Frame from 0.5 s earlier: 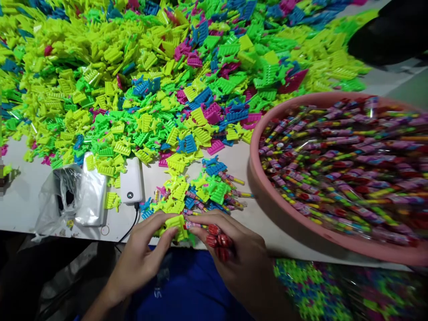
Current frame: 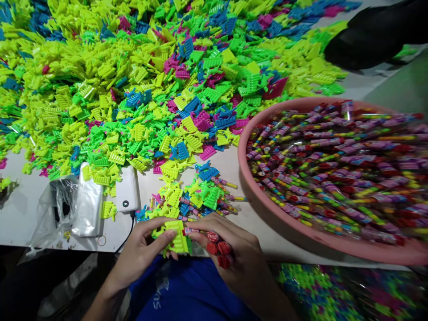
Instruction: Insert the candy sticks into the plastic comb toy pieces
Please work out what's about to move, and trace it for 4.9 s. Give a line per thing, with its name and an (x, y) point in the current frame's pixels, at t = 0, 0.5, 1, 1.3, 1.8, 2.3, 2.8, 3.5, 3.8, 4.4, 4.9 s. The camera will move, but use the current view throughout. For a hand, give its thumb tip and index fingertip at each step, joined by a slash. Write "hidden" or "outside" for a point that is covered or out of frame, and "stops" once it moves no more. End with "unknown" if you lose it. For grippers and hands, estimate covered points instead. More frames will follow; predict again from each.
yellow plastic comb toy: hidden hidden hidden hidden (154, 170) (158, 201) (152, 198) (173, 221) (175, 225) (175, 239) (182, 244)
bunch of red-capped candy sticks: (217, 247) (218, 249) (222, 244) (233, 225) (236, 227) (225, 229) (236, 239) (236, 244) (237, 249) (237, 262) (237, 253)
left hand: (178, 228)/(182, 225) (179, 223)/(177, 220) (177, 219)/(180, 222) (171, 178)/(167, 168) (158, 169)/(152, 170) (161, 199)/(153, 200) (149, 199)/(163, 184) (176, 223)/(157, 198) (177, 225)/(168, 210) (175, 237)/(179, 233) (171, 252)/(181, 244)
right hand: (195, 231)/(183, 231) (196, 230)/(184, 230) (194, 227)/(185, 225) (213, 212)/(206, 209) (206, 213)/(202, 200) (191, 215)/(188, 211) (197, 223)/(189, 217) (190, 227)/(184, 227) (191, 227)/(185, 226) (193, 233)/(184, 225) (192, 233)/(183, 231)

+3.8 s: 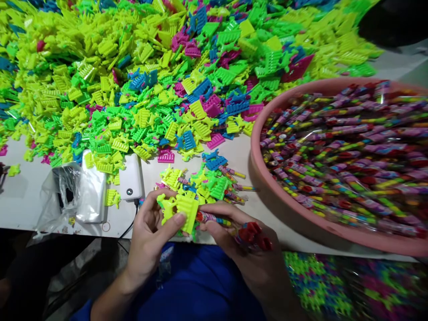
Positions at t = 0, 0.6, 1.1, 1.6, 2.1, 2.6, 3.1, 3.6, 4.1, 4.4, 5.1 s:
yellow plastic comb toy: (182, 212) (183, 226) (190, 231) (186, 230) (184, 229) (183, 230) (178, 226) (217, 186) (219, 189) hidden hidden
yellow plastic comb toy: hidden hidden hidden hidden hidden hidden hidden (185, 198) (185, 198) (182, 203) (180, 218)
bunch of red-capped candy sticks: (249, 236) (249, 249) (249, 241) (246, 223) (245, 223) (243, 225) (243, 244) (279, 214) (265, 223) (245, 220) (236, 225)
left hand: (185, 212)/(174, 197) (183, 224)/(188, 220) (180, 238)/(190, 231) (190, 227)/(190, 218) (189, 225)/(192, 220) (188, 226)/(186, 222) (186, 221)/(187, 225) (183, 203)/(182, 187) (185, 201)/(185, 192) (179, 200)/(172, 179) (182, 219)/(172, 200)
right hand: (199, 214)/(192, 214) (201, 220)/(192, 213) (200, 220)/(190, 218) (204, 218)/(196, 225) (207, 216)/(199, 223) (204, 219)/(194, 225) (195, 222)/(192, 228) (234, 195)/(233, 192) (242, 209)/(238, 201) (223, 214)/(224, 211) (204, 221)/(192, 221)

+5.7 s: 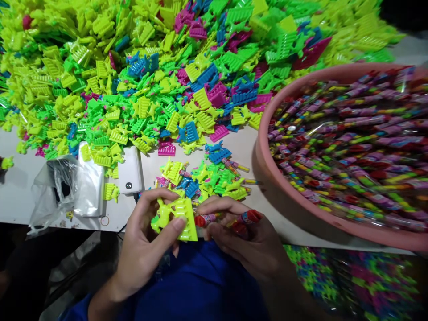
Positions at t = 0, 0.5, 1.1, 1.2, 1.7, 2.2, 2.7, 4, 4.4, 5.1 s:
yellow plastic comb toy: (178, 219) (172, 215) (194, 202) (201, 195) (206, 189) (206, 189) (206, 189) hidden hidden hidden
yellow plastic comb toy: (112, 192) (112, 192) (112, 192) (112, 192) (106, 194) (170, 211) (179, 220) (179, 230) (183, 214) (204, 188)
bunch of red-capped candy sticks: (238, 221) (233, 226) (244, 218) (246, 211) (269, 210) (217, 234) (250, 240) (246, 264) (251, 253) (239, 211)
left hand: (182, 214)/(174, 200) (176, 215)/(167, 201) (128, 199)/(124, 182) (120, 197)/(117, 185) (107, 193)/(107, 190) (166, 208)/(164, 195) (185, 216)/(170, 202) (170, 230)/(168, 213) (177, 230)/(168, 200) (168, 156)/(170, 144)
right hand: (201, 220)/(193, 214) (195, 222)/(186, 218) (213, 204)/(208, 202) (217, 200)/(214, 198) (247, 189)/(238, 185) (189, 226)/(176, 209) (211, 217)/(194, 211) (209, 224)/(190, 228) (217, 216)/(202, 214) (230, 192)/(216, 182)

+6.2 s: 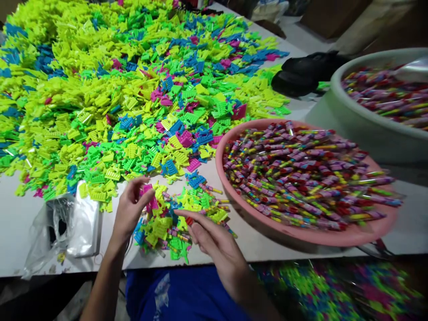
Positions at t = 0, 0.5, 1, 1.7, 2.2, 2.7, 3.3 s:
pink plastic comb toy: (149, 197) (151, 246) (138, 252) (141, 245) (140, 246) (148, 245) (148, 245)
bunch of red-capped candy sticks: (190, 222) (179, 238) (176, 240) (175, 238) (174, 240) (177, 242) (182, 244)
left hand: (155, 188)/(151, 188) (161, 232)/(172, 229) (156, 235)/(169, 228) (155, 237)/(163, 229) (157, 246)/(165, 233) (159, 263)/(172, 254) (167, 267)/(154, 227)
right hand: (191, 223)/(175, 214) (176, 229)/(167, 242) (175, 236)/(163, 242) (179, 237)/(164, 233) (181, 239)/(165, 234) (173, 244)/(162, 239) (182, 242)/(168, 238)

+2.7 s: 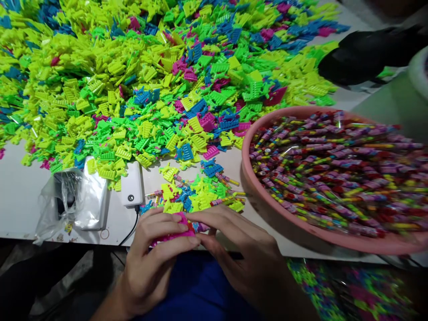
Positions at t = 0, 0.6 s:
left hand: (175, 246)/(194, 239) (182, 250)/(174, 209)
right hand: (194, 228)/(182, 222) (202, 228)/(188, 222)

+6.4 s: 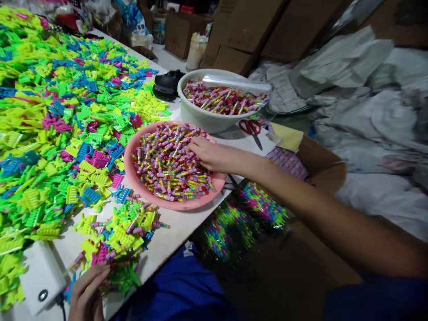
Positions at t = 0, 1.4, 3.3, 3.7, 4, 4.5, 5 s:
bunch of red-capped candy sticks: hidden (182, 167) (207, 162) (198, 155) (186, 160) (180, 162) (174, 164)
left hand: (96, 285)/(108, 273) (100, 282)/(110, 271) (162, 239)/(172, 224) (176, 223)/(178, 211) (171, 234)/(171, 219) (162, 249)/(165, 230) (167, 250)/(173, 238)
right hand: (196, 158)/(184, 157) (182, 170)/(176, 169) (197, 164)/(190, 163) (200, 156)/(186, 152) (196, 164)/(182, 163) (190, 162)/(166, 157) (187, 163)/(160, 161)

